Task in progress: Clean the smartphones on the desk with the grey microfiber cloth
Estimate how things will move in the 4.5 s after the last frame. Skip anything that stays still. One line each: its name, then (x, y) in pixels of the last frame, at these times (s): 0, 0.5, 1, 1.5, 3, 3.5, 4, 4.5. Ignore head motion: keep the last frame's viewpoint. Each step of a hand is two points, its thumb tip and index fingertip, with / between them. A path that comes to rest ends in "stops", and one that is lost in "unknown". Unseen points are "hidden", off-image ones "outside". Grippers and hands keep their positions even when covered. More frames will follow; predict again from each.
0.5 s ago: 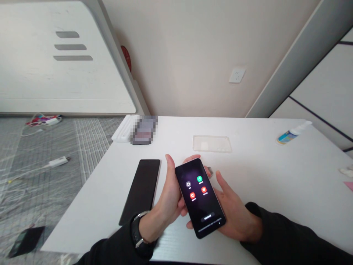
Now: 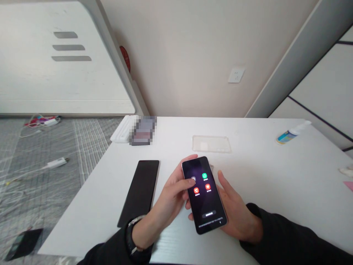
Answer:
lavender Samsung smartphone: (204, 195) (205, 194) (203, 197) (200, 202) (201, 202) (207, 207) (205, 208) (204, 208)
left hand: (198, 179)/(197, 158) (196, 187)/(198, 157) (177, 156)/(202, 156) (172, 156)/(205, 158) (172, 158)/(201, 157) (180, 159)/(208, 159) (180, 158)/(212, 168) (179, 158)/(211, 168)
right hand: (216, 170)/(189, 187) (215, 171)/(189, 188) (209, 180)/(189, 193) (205, 184)/(187, 198) (207, 183)/(186, 201) (197, 196)/(191, 201) (204, 187)/(191, 210) (202, 199)/(190, 203)

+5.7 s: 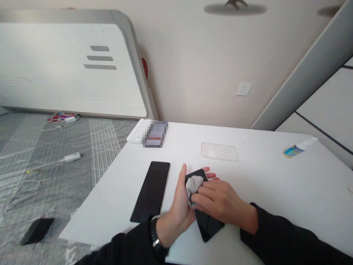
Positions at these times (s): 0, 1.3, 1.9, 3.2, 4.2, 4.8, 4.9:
lavender Samsung smartphone: (204, 205) hidden (199, 210) (202, 180) (206, 188) stops
grey microfiber cloth: (194, 189) (193, 193) (194, 192) (214, 167) (213, 173) (199, 192) (205, 182)
right hand: (195, 198)/(197, 197) (193, 208)/(199, 210) (186, 227)/(196, 210) (216, 163)/(212, 159) (211, 178)/(206, 180) (205, 195)/(193, 189) (208, 185)/(197, 179)

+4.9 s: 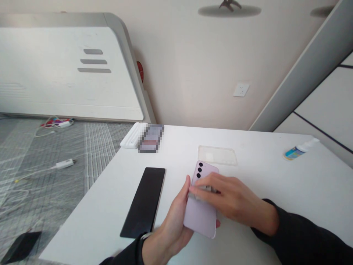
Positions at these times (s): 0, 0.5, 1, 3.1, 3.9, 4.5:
lavender Samsung smartphone: (202, 199) (205, 206) (201, 196) hidden (206, 211) (206, 214)
grey microfiber cloth: (201, 192) (212, 171) (200, 238) (209, 193) (213, 174) (215, 173)
right hand: (204, 196)/(193, 189) (205, 188)/(201, 188) (206, 210)/(206, 215) (216, 204)/(204, 199) (210, 195)/(203, 194) (214, 191)/(207, 190)

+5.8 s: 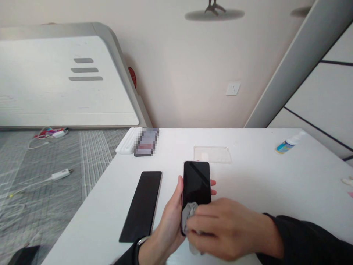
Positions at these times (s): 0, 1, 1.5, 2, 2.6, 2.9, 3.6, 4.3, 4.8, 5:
lavender Samsung smartphone: (197, 199) (193, 198) (198, 201) (191, 211) (197, 200) (185, 198) (188, 205) (186, 201) (187, 205) (187, 204)
grey microfiber cloth: (191, 223) (187, 216) (190, 231) (201, 185) (180, 230) (184, 218) (182, 201) (183, 187) (182, 192) (180, 197)
left hand: (182, 176)/(208, 185) (182, 174)/(206, 182) (201, 185)/(198, 174) (198, 181)/(205, 189) (197, 181)/(213, 199) (185, 177)/(204, 177) (187, 181)/(204, 176) (177, 178)/(193, 174) (179, 177)/(202, 174) unknown
right hand: (196, 222)/(198, 225) (199, 219)/(191, 217) (205, 248)/(189, 239) (209, 203)/(193, 201) (205, 237)/(189, 229) (201, 217)/(190, 211) (197, 253)/(180, 202) (195, 238)/(183, 185) (194, 237)/(182, 192) (196, 246)/(177, 205)

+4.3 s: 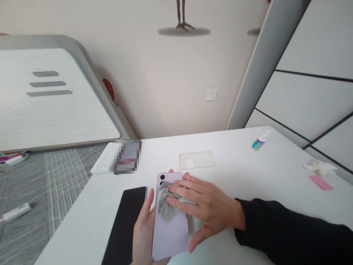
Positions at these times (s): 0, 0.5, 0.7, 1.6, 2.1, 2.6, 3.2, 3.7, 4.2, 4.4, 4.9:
lavender Samsung smartphone: (170, 216) (173, 220) (172, 220) (172, 216) (174, 216) (177, 225) (178, 225) (178, 218) (181, 228) (178, 221) (174, 213)
grey microfiber cloth: (168, 201) (168, 207) (165, 213) (159, 244) (163, 241) (170, 205) (175, 191) (160, 252) (174, 191) (170, 222) (168, 245)
left hand: (161, 192)/(176, 186) (163, 191)/(186, 183) unknown
right hand: (183, 256)/(168, 198) (182, 254)/(167, 207) (184, 264)/(162, 223) (186, 262)/(162, 234) outside/(160, 248) (190, 262)/(167, 209) (189, 259)/(168, 210) outside/(166, 239) (191, 254)/(170, 202) outside/(166, 230) outside/(169, 231)

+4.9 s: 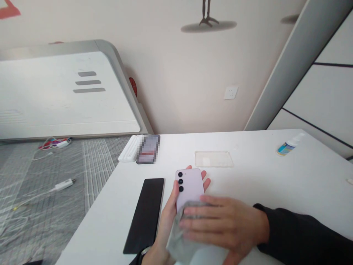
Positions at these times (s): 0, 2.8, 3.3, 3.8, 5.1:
lavender Samsung smartphone: (191, 206) (213, 242) (212, 218) (215, 229) (200, 237)
grey microfiber cloth: (185, 234) (215, 226) (214, 219) (213, 209) (202, 204)
left hand: (183, 182)/(197, 180) outside/(233, 206) (219, 216)/(217, 202) (232, 238)/(219, 194) (188, 185)/(209, 188)
right hand: outside/(186, 221) (222, 228)/(211, 209) unknown

